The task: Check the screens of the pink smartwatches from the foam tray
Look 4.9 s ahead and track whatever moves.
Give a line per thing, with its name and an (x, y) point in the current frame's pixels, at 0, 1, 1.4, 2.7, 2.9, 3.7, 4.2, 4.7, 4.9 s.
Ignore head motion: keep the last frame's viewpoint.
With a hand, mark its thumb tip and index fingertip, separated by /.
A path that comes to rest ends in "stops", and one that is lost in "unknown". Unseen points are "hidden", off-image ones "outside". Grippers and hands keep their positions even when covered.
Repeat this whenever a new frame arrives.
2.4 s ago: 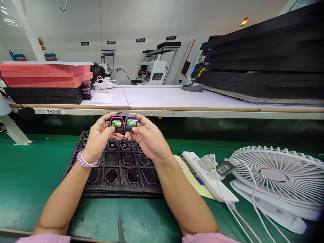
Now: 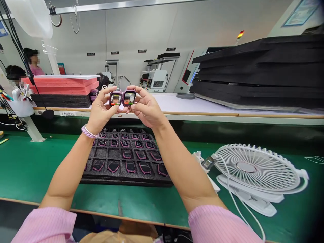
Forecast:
pink smartwatch: (116, 99) (115, 121) (115, 122) (83, 126) (93, 142) (88, 151) stops
pink smartwatch: (129, 99) (125, 121) (126, 122) (118, 135) (111, 150) (103, 152) stops
pink smartwatch: (127, 155) (127, 155) (127, 155) (127, 155) (127, 155) (127, 155) (127, 155) (121, 125) (113, 119)
pink smartwatch: (141, 155) (141, 155) (141, 155) (141, 155) (141, 155) (141, 155) (142, 157) (132, 137) (122, 127)
left hand: (124, 107)/(117, 90) (118, 125)/(115, 114) (118, 124)/(116, 114) (84, 126)/(79, 119) (99, 146)/(96, 136) (93, 152)/(91, 142) (134, 158)/(127, 154) (124, 130)/(120, 128) (121, 120)/(117, 121)
right hand: (129, 107)/(127, 89) (126, 124)/(124, 114) (124, 124)/(123, 114) (119, 131)/(120, 131) (107, 149)/(109, 145) (99, 154)/(100, 142) (140, 153)/(147, 155) (129, 136)/(132, 136) (123, 125)/(121, 122)

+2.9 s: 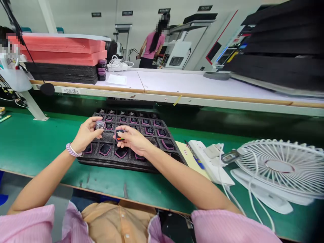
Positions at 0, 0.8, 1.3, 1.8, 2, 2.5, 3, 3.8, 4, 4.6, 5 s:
pink smartwatch: (100, 126) (93, 135) stops
pink smartwatch: (120, 135) (109, 137) (107, 138) (107, 138) (107, 138) hidden hidden hidden hidden hidden hidden
pink smartwatch: (138, 141) (136, 140) (135, 140) (134, 107) (127, 96) (123, 96) (125, 99) stops
pink smartwatch: (153, 142) (153, 142) (151, 143) (148, 122) (138, 108) (145, 97) (140, 98) (144, 97) stops
left hand: (106, 130)/(103, 119) (98, 135)/(96, 124) (142, 144)/(135, 139) (136, 113)/(132, 110) (136, 100)/(130, 101) (130, 103)/(126, 92) (131, 104)/(127, 92) (130, 104)/(126, 91) (131, 103)/(127, 91) (134, 102)/(128, 91) (135, 102)/(129, 91)
right hand: (115, 134)/(117, 130) (105, 138)/(106, 125) (149, 139)/(157, 141) (143, 120)/(145, 120) (139, 106)/(134, 102) (147, 99)/(141, 93) (143, 103)/(139, 93) (148, 101)/(145, 92) stops

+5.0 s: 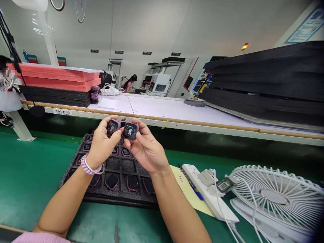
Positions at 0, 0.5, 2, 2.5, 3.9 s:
pink smartwatch: (113, 127) (113, 127) (120, 128) (121, 129) (123, 132)
left hand: (123, 129)/(118, 117) (124, 130)/(118, 118) (121, 132)/(119, 120) (123, 133)/(120, 121) (123, 132)/(123, 123)

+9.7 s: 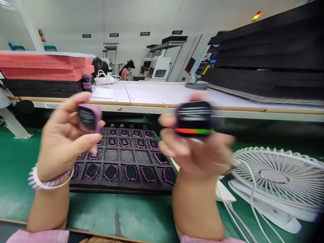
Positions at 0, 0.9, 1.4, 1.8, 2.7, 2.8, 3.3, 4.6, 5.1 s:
pink smartwatch: (89, 118) (119, 120) (118, 121) (116, 120) (121, 40) (121, 40) (115, 87) (112, 127) (99, 126)
pink smartwatch: (193, 119) (135, 121) (134, 122) (132, 122) (160, 24) (160, 28) (145, 87) (131, 131) (141, 136)
left hand: (105, 134)/(89, 97) (120, 125)/(118, 109) (118, 124)/(118, 109) (115, 121)/(116, 107) (131, 62)/(121, 22) (132, 62)/(121, 21) (130, 100)/(118, 71) (114, 127)/(112, 111) unknown
right hand: (170, 114)/(151, 109) (130, 127)/(130, 114) (130, 128)/(129, 114) (134, 111)/(128, 111) (145, 64)/(141, 30) (144, 64)/(139, 31) (140, 107)/(132, 78) (130, 131)/(126, 115) unknown

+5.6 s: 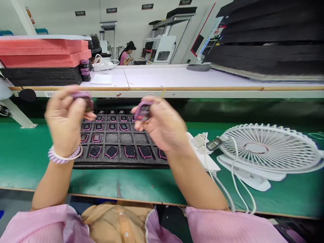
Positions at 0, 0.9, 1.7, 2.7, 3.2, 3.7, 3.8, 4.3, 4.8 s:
pink smartwatch: (83, 102) (111, 138) stops
pink smartwatch: (144, 111) (127, 137) stops
pink smartwatch: hidden hidden (81, 137) (111, 112) stops
pink smartwatch: hidden hidden (151, 125) (115, 104) (116, 103) (116, 104) stops
left hand: (98, 106)/(90, 98) (108, 140)/(106, 130) (85, 135)/(80, 133) (116, 111)/(112, 101) (114, 110)/(110, 97) (114, 110)/(110, 98) stops
right hand: (150, 108)/(146, 104) (129, 137)/(126, 129) (146, 127)/(148, 127) (120, 108)/(117, 99) (122, 106)/(119, 96) (122, 109)/(120, 98) stops

